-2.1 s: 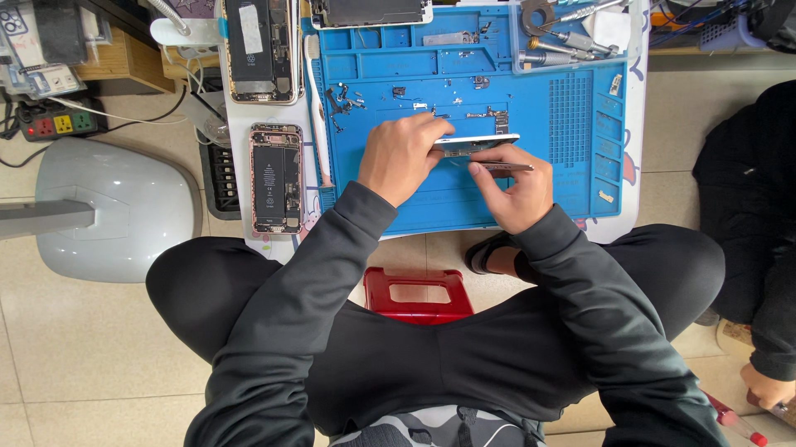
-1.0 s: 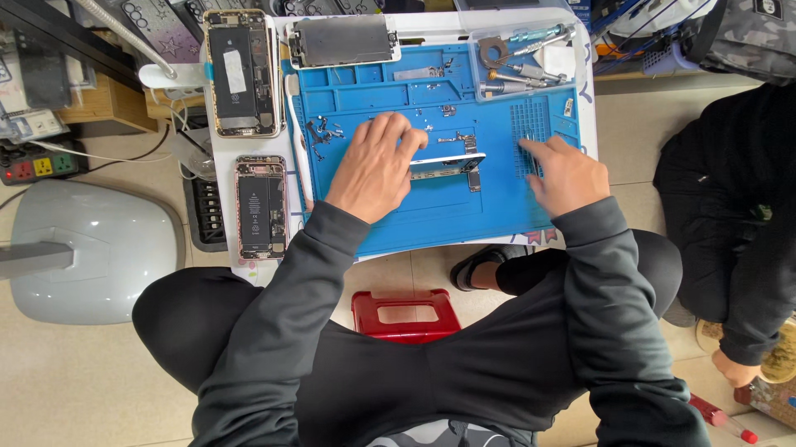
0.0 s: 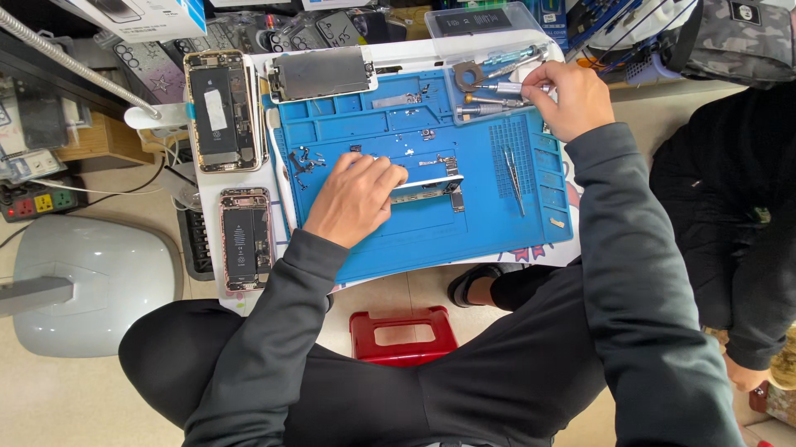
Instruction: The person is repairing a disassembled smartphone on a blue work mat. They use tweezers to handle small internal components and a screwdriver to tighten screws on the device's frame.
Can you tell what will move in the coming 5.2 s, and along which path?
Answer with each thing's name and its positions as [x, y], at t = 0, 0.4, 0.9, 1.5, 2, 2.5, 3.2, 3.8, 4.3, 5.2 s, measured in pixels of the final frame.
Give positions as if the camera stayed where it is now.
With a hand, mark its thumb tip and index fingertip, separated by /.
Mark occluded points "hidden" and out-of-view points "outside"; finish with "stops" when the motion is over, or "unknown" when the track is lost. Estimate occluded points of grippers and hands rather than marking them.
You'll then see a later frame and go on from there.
silver precision screwdriver: [507, 88] [524, 72] [433, 172] [423, 194] [423, 196] [432, 182] stops
left hand: [379, 188]/[397, 182] [383, 184]/[402, 162] [395, 195]/[403, 166] [395, 195]/[398, 174] [397, 196]/[397, 178] [397, 203]/[398, 175] [396, 201]/[399, 172] stops
right hand: [528, 88]/[528, 88] [535, 59]/[529, 61] [429, 165]/[432, 171] [419, 193]/[421, 192] [415, 195]/[421, 196] [429, 171]/[429, 176] [420, 178]/[426, 181] stops

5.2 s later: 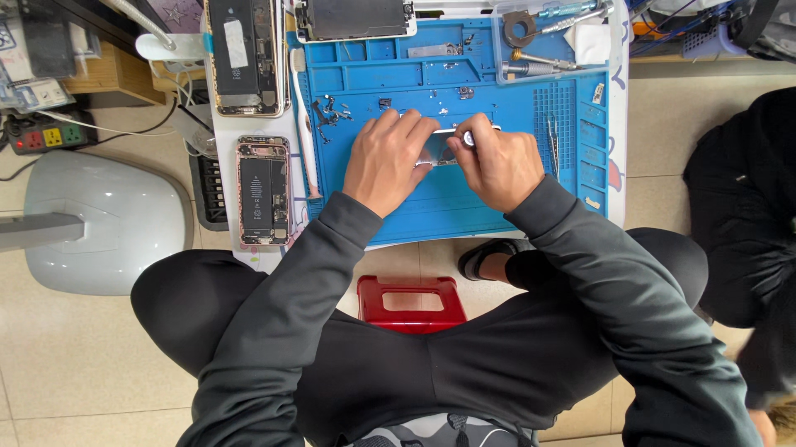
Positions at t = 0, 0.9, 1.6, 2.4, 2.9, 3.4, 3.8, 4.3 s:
left hand: [424, 164]/[435, 127] [423, 164]/[435, 128] [424, 164]/[435, 128] [403, 153]/[417, 131] [410, 157]/[407, 138] [409, 154]/[411, 137] [418, 166]/[414, 143] [412, 161]/[413, 138]
right hand: [456, 139]/[462, 140] [459, 137]/[463, 137] [457, 136]/[461, 138] [434, 144]/[439, 125] [429, 127]/[427, 118] stops

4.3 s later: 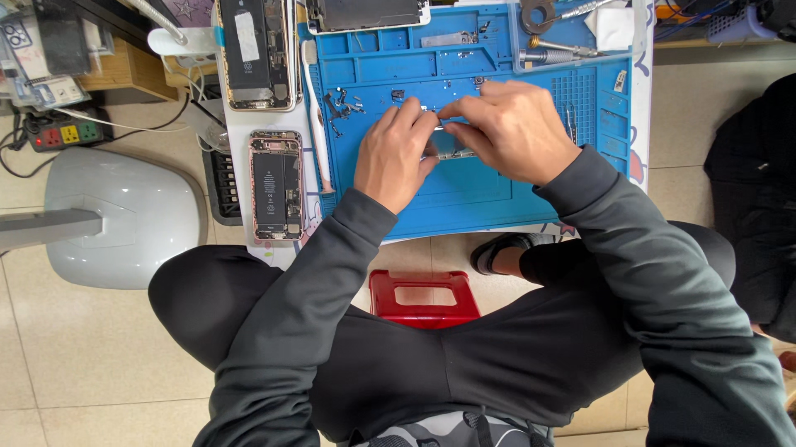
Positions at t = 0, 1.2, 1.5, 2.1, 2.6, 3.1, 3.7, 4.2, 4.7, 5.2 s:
white-framed smartphone under repair: [449, 142] [456, 140] [464, 139] [467, 139] [466, 142] [464, 141] [469, 150] [467, 148] stops
curved metal tweezers: [571, 127] [571, 127] [571, 127] [571, 127] [571, 127] [572, 147] [587, 121] [668, 117] [599, 146] [499, 31]
silver precision screwdriver: hidden [480, 139] [583, 41] [593, 26] [575, 36] stops
left hand: [427, 154]/[429, 131] [423, 145]/[430, 131] [434, 148]/[431, 132] [438, 147]/[430, 143] [451, 146]/[431, 135] [438, 144]/[432, 136] [415, 142]/[431, 143] [411, 144]/[434, 138] [425, 157]/[435, 137] [458, 156]/[444, 136]
right hand: [447, 125]/[447, 113] [489, 109]/[471, 92] [618, 15]/[610, 27] [615, 21]/[614, 16] [601, 35]/[601, 28] [567, 135]/[590, 136] [605, 117]/[597, 97] [646, 86]/[634, 82] [563, 112]/[565, 107] [489, 47]/[491, 44]

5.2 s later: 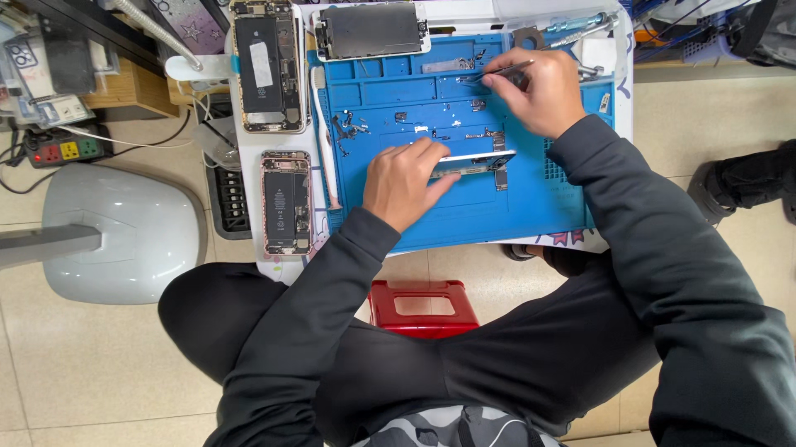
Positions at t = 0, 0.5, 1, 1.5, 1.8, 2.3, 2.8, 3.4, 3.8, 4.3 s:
curved metal tweezers: [500, 72] [501, 67] [503, 67] [500, 66] [499, 66] [501, 64] [495, 165] [473, 164] [471, 168] [467, 170]
left hand: [459, 175]/[445, 157] [464, 160]/[453, 155] [463, 161]/[452, 159] [460, 159]/[450, 160] [460, 159]/[450, 160] [468, 172]/[451, 155] [427, 174]/[443, 142] [426, 174]/[442, 140] stops
right hand: [485, 76]/[487, 72] [483, 73]/[486, 70] [485, 70]/[485, 75] [482, 71]/[486, 78] [483, 69]/[485, 74] [489, 62]/[488, 76] [481, 163]/[481, 165] [458, 167]/[460, 161] stops

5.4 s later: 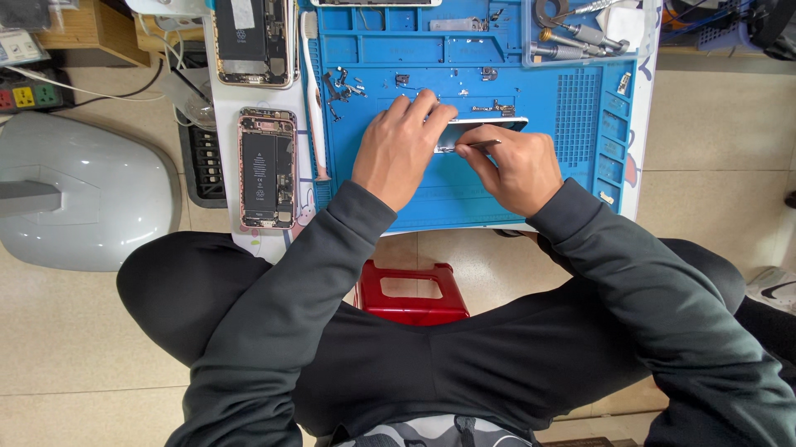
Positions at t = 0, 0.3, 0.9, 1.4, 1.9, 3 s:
curved metal tweezers: [474, 145] [475, 147] [478, 146] [474, 149] [536, 121] [517, 22]
left hand: [427, 130]/[448, 114] [426, 132]/[448, 114] [425, 132]/[447, 115] [415, 129]/[444, 117] [438, 149]/[445, 118] [465, 129]/[463, 129]
right hand: [464, 145]/[462, 143] [465, 146]/[464, 144] [468, 144]/[466, 141] [463, 151]/[465, 145] [512, 120]/[508, 121] [495, 27]/[498, 39]

